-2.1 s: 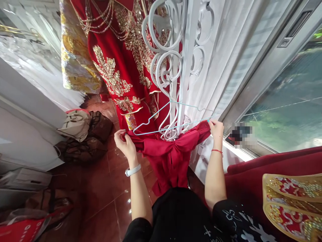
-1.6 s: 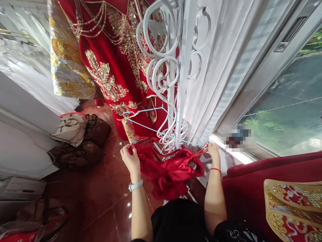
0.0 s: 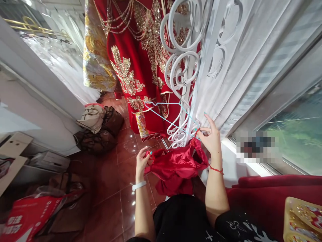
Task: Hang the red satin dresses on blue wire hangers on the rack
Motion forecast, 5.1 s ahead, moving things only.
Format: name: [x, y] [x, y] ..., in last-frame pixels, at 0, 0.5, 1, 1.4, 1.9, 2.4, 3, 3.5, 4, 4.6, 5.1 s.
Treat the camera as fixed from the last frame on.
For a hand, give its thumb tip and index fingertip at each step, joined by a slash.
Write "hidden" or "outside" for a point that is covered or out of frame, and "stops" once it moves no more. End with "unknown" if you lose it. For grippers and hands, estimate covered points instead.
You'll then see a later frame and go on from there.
red satin dress: [175, 167] [177, 164] [179, 161] [180, 159] [181, 163] [178, 163] [179, 162] [179, 161] [180, 161] [181, 161] [186, 159]
blue wire hanger: [175, 119] [180, 118] [180, 119] [180, 117] [181, 119] [181, 120] [181, 119] [182, 119] [182, 120] [181, 119] [185, 120]
left hand: [152, 153]/[148, 148] [139, 143]/[131, 136] [151, 122]/[148, 105] [153, 144]/[152, 136] [152, 145]/[156, 144] [141, 135]/[141, 128] [158, 130]/[161, 116] [159, 132]/[162, 124] [160, 129]/[161, 125] stops
right hand: [197, 130]/[204, 114] [206, 118]/[204, 119] [206, 114]/[204, 116] [170, 123]/[166, 118] [160, 128]/[158, 130] [161, 131]/[159, 132] [159, 134]/[159, 131] [161, 135]/[159, 129] [209, 153]/[207, 150] [212, 150]/[213, 152] [232, 130]/[232, 127]

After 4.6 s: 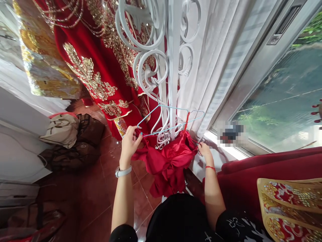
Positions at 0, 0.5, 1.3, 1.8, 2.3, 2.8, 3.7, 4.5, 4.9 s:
left hand: [141, 134]/[141, 130] [141, 133]/[141, 130] [138, 135]/[140, 131] [137, 137]/[131, 128] unknown
right hand: [197, 145]/[197, 147] [210, 125]/[210, 122] [190, 121]/[188, 120] [173, 125]/[171, 124] [139, 130]/[137, 128] [141, 134]/[137, 134] [199, 140]/[195, 137] [192, 118]/[192, 110] [191, 120]/[193, 112]

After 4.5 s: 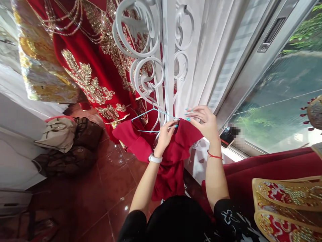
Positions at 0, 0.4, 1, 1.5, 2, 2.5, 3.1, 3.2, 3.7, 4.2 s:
red satin dress: [169, 161] [170, 162] [160, 163] [163, 162] [163, 167] [165, 177] [166, 175] [166, 174] [167, 178] [161, 182]
blue wire hanger: [157, 122] [157, 123] [155, 122] [155, 125] [156, 127] [152, 129] [152, 129] [152, 129] [152, 129] [156, 134]
left hand: [176, 128]/[180, 125] [183, 134]/[183, 126] [129, 134]/[121, 119] [118, 132]/[115, 121] [106, 143]/[109, 137] [117, 155]/[117, 150] [123, 156]/[125, 152] [124, 155]/[126, 151] [140, 161]/[141, 159] [137, 165]/[136, 160]
right hand: [188, 121]/[188, 114] [188, 123]/[190, 115] [188, 125]/[182, 119] [193, 118]/[187, 113] [201, 126]/[195, 124] [202, 137]/[200, 142] [200, 142]/[197, 141] [195, 146]/[192, 144] [174, 150]/[171, 144] [171, 165]/[168, 153]

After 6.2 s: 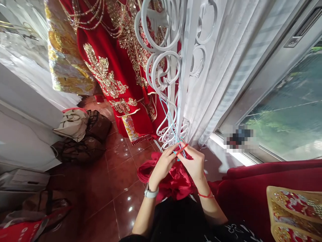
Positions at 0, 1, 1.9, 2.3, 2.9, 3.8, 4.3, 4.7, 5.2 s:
red satin dress: [171, 179] [169, 164] [169, 163] [168, 161] [171, 161] [171, 163] [169, 164] [169, 163] [173, 161]
blue wire hanger: [174, 128] [170, 119] stops
left hand: [173, 159]/[184, 150] [125, 137]/[119, 131] [130, 125]/[127, 119] [136, 123]/[135, 115] [141, 145]/[142, 135] [135, 152]/[136, 146] [130, 127]/[126, 117] [149, 132]/[147, 118] [148, 128]/[149, 124]
right hand: [180, 151]/[174, 142] [198, 116]/[207, 124] [196, 116]/[207, 122] [194, 116]/[206, 122] [161, 127]/[156, 121] [149, 131]/[144, 133] [149, 134]/[145, 133] [147, 139]/[147, 132] [196, 141]/[195, 137]

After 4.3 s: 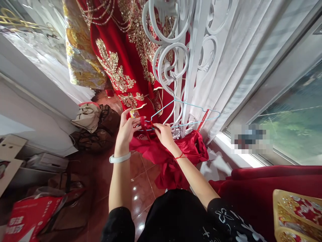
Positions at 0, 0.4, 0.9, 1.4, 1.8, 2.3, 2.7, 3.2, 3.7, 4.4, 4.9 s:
red satin dress: [172, 158] [172, 157] [176, 155] [181, 155] [186, 155] [182, 154] [179, 155] [177, 155] [178, 153] [177, 154] [174, 153]
left hand: [136, 120]/[133, 110] [154, 126]/[153, 113] [153, 122]/[155, 118] [151, 118]/[154, 118] [154, 117]/[155, 118] [152, 119]/[155, 120] [149, 119]/[152, 118] [148, 120]/[153, 119] [149, 120]/[153, 121] [146, 130]/[145, 123] [146, 124]/[146, 121]
right hand: [154, 128]/[150, 126] [152, 133]/[152, 126] [201, 138]/[200, 134] [222, 139]/[219, 138] [231, 120]/[228, 119] [213, 112]/[212, 108] [206, 112]/[199, 111] [205, 112]/[196, 107] [203, 111]/[201, 114] [151, 122]/[149, 115] [151, 125]/[149, 123]

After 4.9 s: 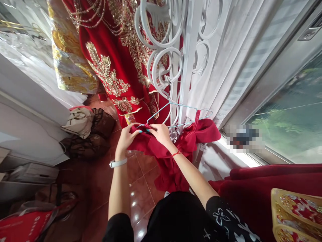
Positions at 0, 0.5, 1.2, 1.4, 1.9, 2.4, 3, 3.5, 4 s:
red satin dress: [172, 158] [174, 158] [180, 156] [181, 155] [180, 153] [177, 154] [172, 157] stops
left hand: [143, 129]/[143, 126] [152, 124]/[150, 115] [201, 120]/[202, 119] [200, 121]/[201, 121] [191, 122]/[192, 117] [175, 133]/[178, 125] [146, 123]/[141, 115] [143, 121]/[143, 117] [129, 121]/[129, 118]
right hand: [147, 130]/[146, 128] [164, 128]/[161, 123] [214, 135]/[214, 135] [218, 129]/[218, 130] [206, 118]/[206, 113] [197, 121]/[191, 114] [201, 124]/[194, 115] [201, 123]/[196, 115] [208, 114]/[200, 114]

